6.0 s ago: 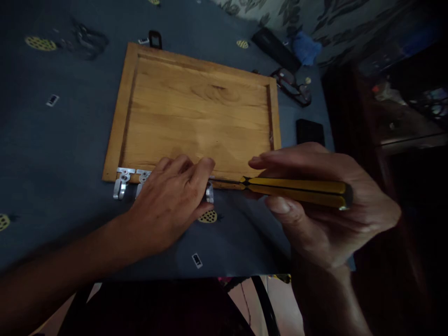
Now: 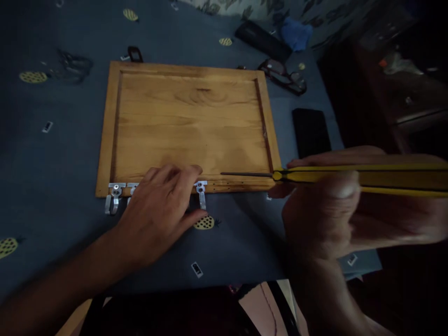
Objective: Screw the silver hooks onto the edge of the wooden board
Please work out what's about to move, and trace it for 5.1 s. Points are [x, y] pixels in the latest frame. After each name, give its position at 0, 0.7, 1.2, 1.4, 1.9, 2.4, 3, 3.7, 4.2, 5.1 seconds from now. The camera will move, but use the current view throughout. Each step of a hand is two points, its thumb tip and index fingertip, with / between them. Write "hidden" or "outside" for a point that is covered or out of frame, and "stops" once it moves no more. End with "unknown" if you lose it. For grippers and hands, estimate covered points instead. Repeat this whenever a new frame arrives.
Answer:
yellow and black screwdriver: hidden [306, 173] [295, 177] [298, 178] [295, 179] [296, 181] [277, 203] [237, 189] [239, 187] hidden

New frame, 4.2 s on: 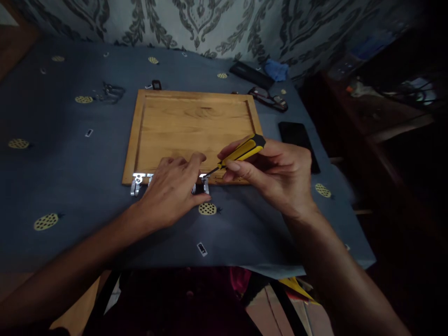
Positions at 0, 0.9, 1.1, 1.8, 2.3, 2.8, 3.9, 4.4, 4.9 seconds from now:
yellow and black screwdriver: [232, 158] [272, 144] [273, 150] [249, 161] [236, 160] [256, 158] [238, 158] [226, 148] [227, 145]
right hand: [221, 168]/[223, 159] [255, 145]/[253, 141] [262, 147]/[259, 144] [242, 163]/[242, 157] [219, 166]/[230, 166] [244, 152]/[253, 161] [222, 168]/[231, 162] [212, 166]/[221, 160] [216, 160]/[227, 150]

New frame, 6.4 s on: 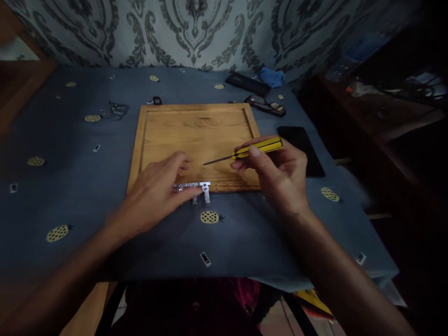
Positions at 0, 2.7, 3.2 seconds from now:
yellow and black screwdriver: [245, 152] [226, 152] [226, 152]

